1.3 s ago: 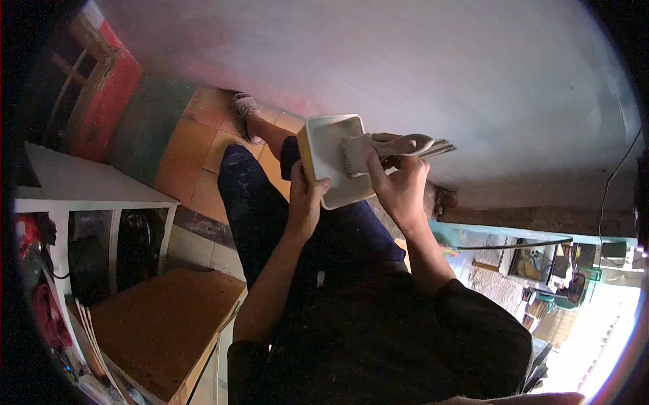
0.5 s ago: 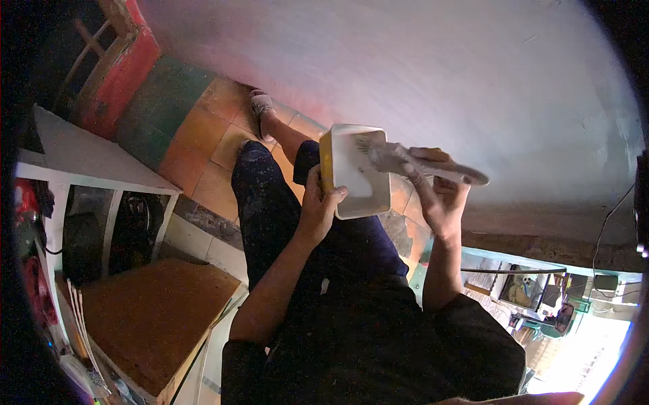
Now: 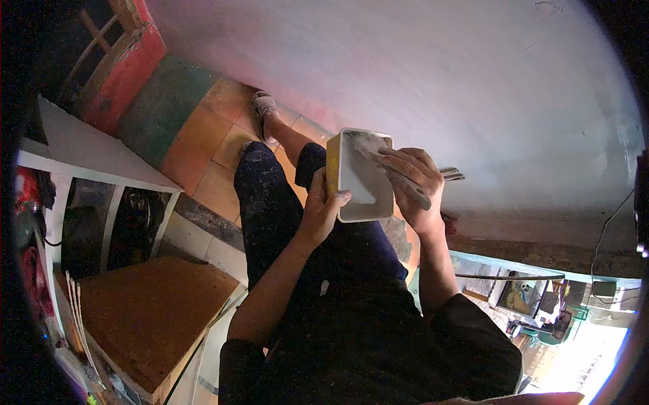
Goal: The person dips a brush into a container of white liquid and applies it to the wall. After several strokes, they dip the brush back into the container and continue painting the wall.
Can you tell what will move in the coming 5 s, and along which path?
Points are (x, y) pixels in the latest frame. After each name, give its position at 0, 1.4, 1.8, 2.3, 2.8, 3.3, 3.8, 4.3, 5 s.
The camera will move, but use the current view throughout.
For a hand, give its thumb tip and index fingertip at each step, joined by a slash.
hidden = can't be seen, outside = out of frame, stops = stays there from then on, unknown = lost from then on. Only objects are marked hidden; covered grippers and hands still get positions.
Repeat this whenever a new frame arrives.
flat paint brush: (387, 167) (412, 163) (382, 167) (381, 167) (380, 167) (407, 161) (392, 167) (393, 165) (412, 159)
right hand: (392, 178)/(385, 157) (409, 166)/(414, 154) (386, 177)/(384, 165) unknown

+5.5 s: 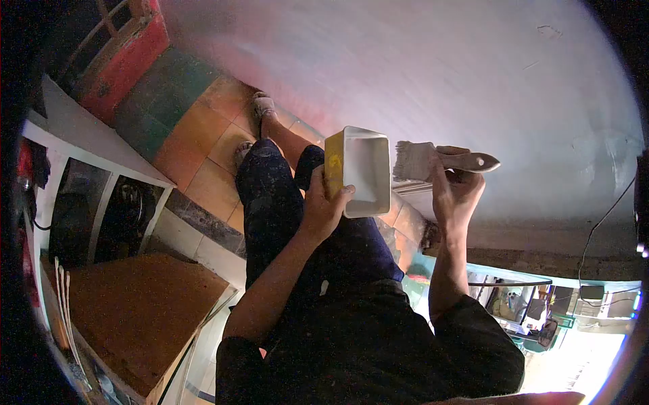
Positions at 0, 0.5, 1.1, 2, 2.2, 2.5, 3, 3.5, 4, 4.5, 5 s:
flat paint brush: (440, 161) (431, 176) (426, 175) (420, 171) (422, 174) (427, 177) (438, 183) (445, 182) (446, 176) (465, 185) (470, 192)
left hand: (349, 187)/(334, 167) (344, 183)/(333, 164) (344, 183)/(334, 165) (348, 186)/(338, 169) (350, 186)/(337, 166) (355, 187)/(343, 167) (351, 186)/(337, 165) (346, 183)/(338, 166) (344, 188)/(345, 169) (331, 180)/(334, 167) (326, 180)/(332, 170)
right hand: (435, 158)/(439, 152) (424, 176)/(428, 168) (422, 173)/(424, 167) (429, 169)/(438, 163) (428, 172)/(436, 162) (432, 176)/(441, 166) (439, 183)/(449, 173) (466, 184)/(461, 178) (471, 186)/(458, 188) (473, 193)/(466, 188) (478, 195)/(471, 192)

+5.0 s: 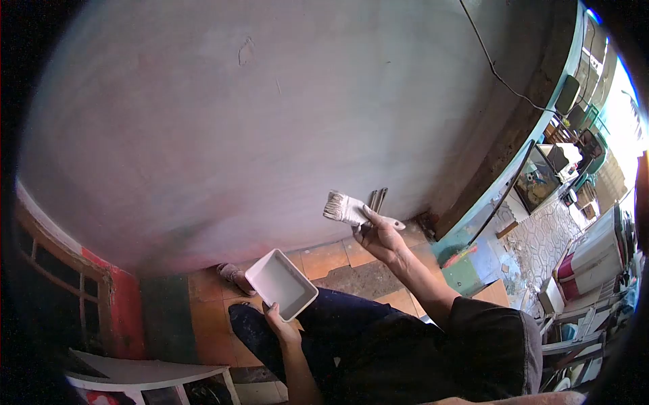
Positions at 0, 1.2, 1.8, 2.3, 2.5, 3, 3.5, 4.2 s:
yellow and white rectangular paint container: (281, 285) (274, 284) (274, 283) (271, 288) (269, 288) (268, 289) (267, 290) (262, 294)
flat paint brush: (360, 213) (157, 119) (420, 35) (145, 91) (216, 36) (452, 13) (141, 55) (470, 27)
left hand: (271, 305)/(275, 293) (268, 306)/(264, 295) (267, 304)/(265, 293) (265, 310)/(261, 298) (276, 309)/(263, 304) (260, 309)/(263, 300) (265, 311)/(261, 305) (262, 314)/(257, 306)
right hand: (367, 207)/(362, 210) (160, 124)/(157, 116) (416, 29)/(422, 31) (154, 96)/(149, 79) (216, 42)/(209, 39) (445, 4)/(447, 14) (145, 66)/(141, 51) (458, 16)/(462, 25)

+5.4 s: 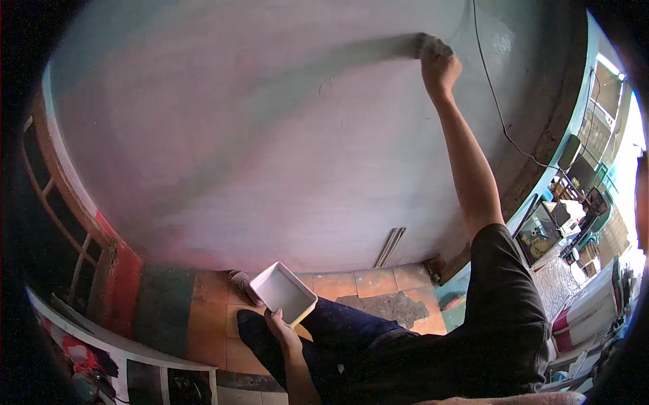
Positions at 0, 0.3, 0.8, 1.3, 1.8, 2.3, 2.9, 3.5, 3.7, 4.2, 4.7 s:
flat paint brush: (434, 47) (370, 20) (298, 11) (400, 12) (237, 44) (478, 87) (211, 143) (458, 116) (412, 101) (384, 92) (479, 112)
right hand: (429, 48)/(430, 44) (360, 21)/(368, 16) (284, 18)/(284, 13) (387, 13)/(397, 11) (229, 56)/(227, 33) (471, 80)/(475, 76) (216, 150)/(204, 140) (449, 113)/(453, 103) (404, 107)/(406, 93) (379, 90)/(377, 81) (474, 110)/(476, 105)

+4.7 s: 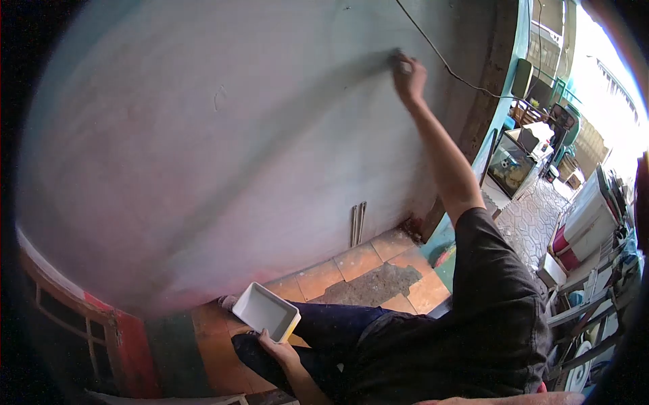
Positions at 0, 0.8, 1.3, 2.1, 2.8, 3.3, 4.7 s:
yellow and white rectangular paint container: (266, 312) (264, 312) (265, 311) (265, 314) (258, 321) (257, 320) (254, 342)
flat paint brush: (402, 62) (382, 38) (276, 117) (211, 133) (232, 150) (139, 209) (220, 266)
left hand: (262, 333)/(263, 325) (256, 333)/(262, 322) (258, 331)/(263, 322) (262, 336)/(262, 328) (259, 341)/(254, 333) (259, 339)/(253, 332) (259, 358)/(250, 351)
right hand: (396, 62)/(396, 56) (374, 43)/(374, 33) (276, 123)/(264, 117) (209, 141)/(203, 129) (230, 159)/(225, 150) (142, 216)/(137, 212) (217, 266)/(211, 256)

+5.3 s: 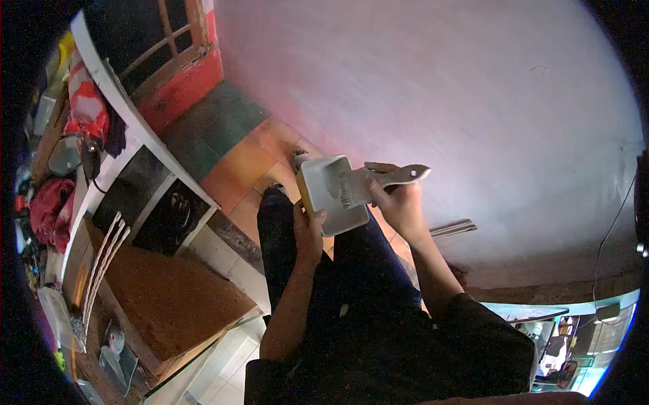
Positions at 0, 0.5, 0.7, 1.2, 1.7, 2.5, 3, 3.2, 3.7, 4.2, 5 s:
yellow and white rectangular paint container: (332, 195) (327, 196) (327, 198) (311, 193) (295, 185) (303, 130) (300, 133) (302, 134) (306, 135) (313, 135) (314, 138)
flat paint brush: (378, 181) (356, 176) (354, 177) (352, 168) (336, 158) (350, 110) (334, 115) (332, 116) (340, 118) (326, 115) (318, 121)
left hand: (320, 210)/(311, 197) (318, 210)/(304, 198) (318, 212)/(303, 199) (303, 210)/(287, 197) (288, 204)/(273, 191) (290, 142)/(287, 137) (293, 144)/(284, 140) (295, 145)/(286, 141) (299, 145)/(290, 140) (299, 145)/(298, 142) (301, 149)/(299, 147)
right hand: (371, 180)/(371, 168) (343, 176)/(347, 167) (340, 174)/(343, 167) (351, 161)/(348, 156) (328, 154)/(327, 151) (351, 98)/(347, 106) (325, 112)/(328, 111) (324, 114)/(327, 113) (333, 114)/(336, 113) (325, 123)/(321, 110) (322, 128)/(313, 114)

